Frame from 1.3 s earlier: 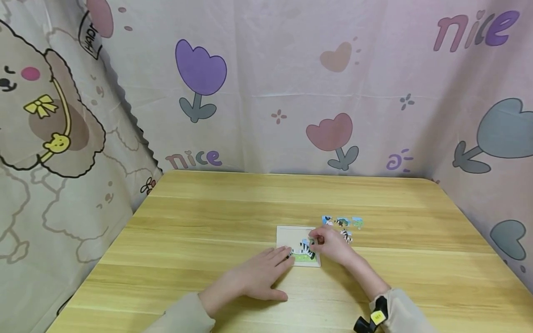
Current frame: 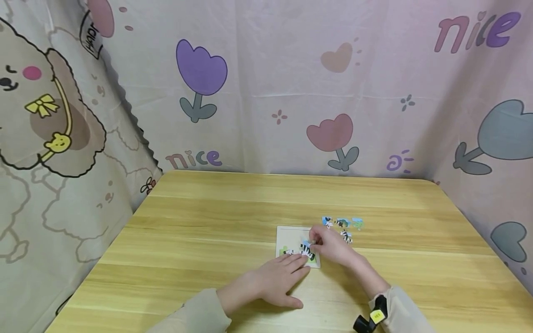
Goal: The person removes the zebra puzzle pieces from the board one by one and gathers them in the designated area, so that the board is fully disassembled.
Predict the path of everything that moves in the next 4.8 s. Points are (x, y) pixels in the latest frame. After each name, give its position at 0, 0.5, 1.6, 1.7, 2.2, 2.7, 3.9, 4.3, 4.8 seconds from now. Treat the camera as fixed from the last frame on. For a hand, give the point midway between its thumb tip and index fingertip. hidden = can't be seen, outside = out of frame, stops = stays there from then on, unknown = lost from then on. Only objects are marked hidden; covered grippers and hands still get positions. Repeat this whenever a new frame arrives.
blue puzzle piece with zebra rump: (306, 246) (308, 243) (367, 243) (366, 243) (361, 240) stops
right hand: (307, 248) (309, 245) (367, 242) (367, 242) (363, 241) (363, 238) (292, 253) stops

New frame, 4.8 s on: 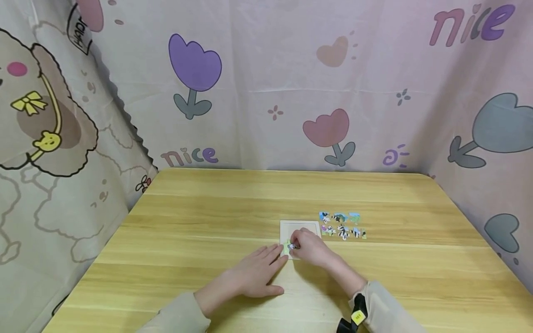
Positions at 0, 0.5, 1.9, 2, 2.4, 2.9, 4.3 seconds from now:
green corner puzzle piece with front hoof: (289, 247) (289, 247) (294, 246) (297, 244) (326, 242) (331, 248) (331, 247)
right hand: (287, 252) (287, 251) (293, 247) (297, 245) (324, 244) (331, 249) (321, 238)

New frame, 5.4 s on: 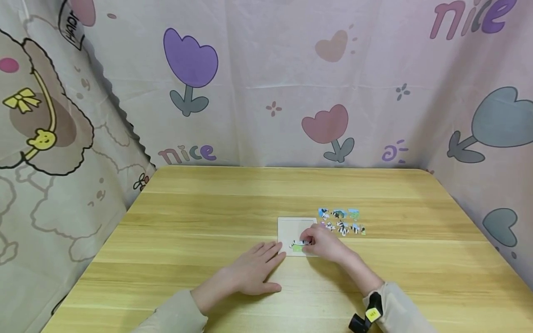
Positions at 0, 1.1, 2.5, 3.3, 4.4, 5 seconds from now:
green puzzle piece with zebra belly: (298, 246) (298, 246) (345, 245) stops
right hand: (298, 248) (300, 246) (345, 245) (334, 234) (304, 249) (307, 245)

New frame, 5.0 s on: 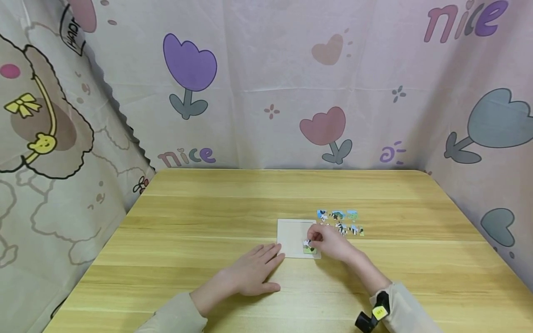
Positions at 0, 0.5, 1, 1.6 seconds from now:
green corner puzzle piece with hind leg: (310, 247) (334, 245) (367, 249) (364, 247)
right hand: (306, 246) (331, 244) (362, 246) (359, 246)

